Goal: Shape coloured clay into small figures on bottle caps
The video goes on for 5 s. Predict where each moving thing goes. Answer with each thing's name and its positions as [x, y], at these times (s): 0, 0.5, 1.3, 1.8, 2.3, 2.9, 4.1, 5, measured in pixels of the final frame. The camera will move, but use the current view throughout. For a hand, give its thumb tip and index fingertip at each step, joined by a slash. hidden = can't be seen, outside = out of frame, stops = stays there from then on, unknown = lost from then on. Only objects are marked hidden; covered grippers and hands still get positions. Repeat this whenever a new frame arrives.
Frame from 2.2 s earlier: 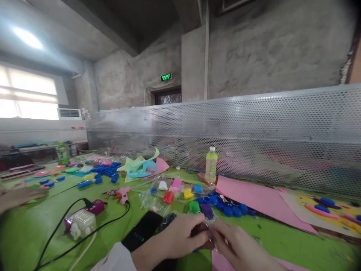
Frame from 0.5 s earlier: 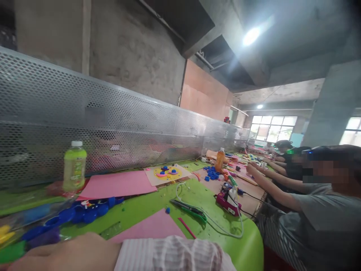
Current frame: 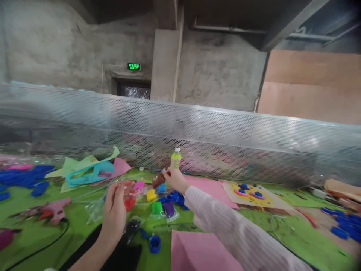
bag of brown clay: [159, 180] [166, 189] stops
yellow clay ball: hidden outside outside outside outside outside outside [222, 270]
left hand: [124, 181]/[129, 182] [135, 180]/[136, 180] [214, 256]/[202, 241] outside/[209, 255] outside/[211, 249] [225, 268]/[212, 245] outside/[214, 247] outside/[215, 245]
right hand: [161, 178]/[164, 176] [179, 209]/[178, 206] outside outside/[211, 268] outside outside/[215, 270] outside outside/[221, 257]

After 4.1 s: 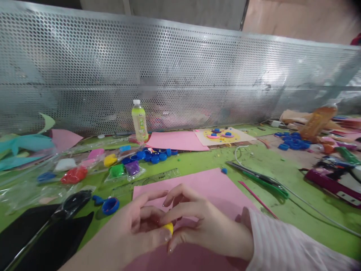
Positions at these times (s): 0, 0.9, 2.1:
yellow clay ball: [168, 230] [164, 224] [170, 238]
left hand: [173, 230]/[169, 196] [174, 224]/[170, 194] [177, 251]/[168, 192]
right hand: [165, 257]/[157, 232] [167, 255]/[157, 216] [177, 238]/[164, 223]

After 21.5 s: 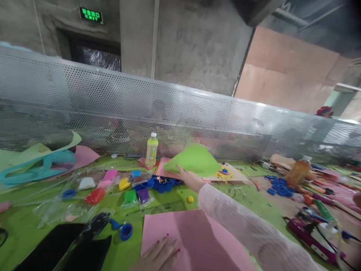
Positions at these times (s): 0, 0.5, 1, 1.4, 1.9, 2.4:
green paper sheet: [193, 161] [193, 177] stops
small multicoloured figure: [161, 180] [161, 180] [159, 178] [152, 191] [152, 199] [157, 207]
right hand: [177, 179]/[176, 173] [158, 181]/[161, 174] [158, 179]/[161, 173] [154, 193]/[153, 190] [162, 201]/[161, 188] [163, 207]/[161, 208]

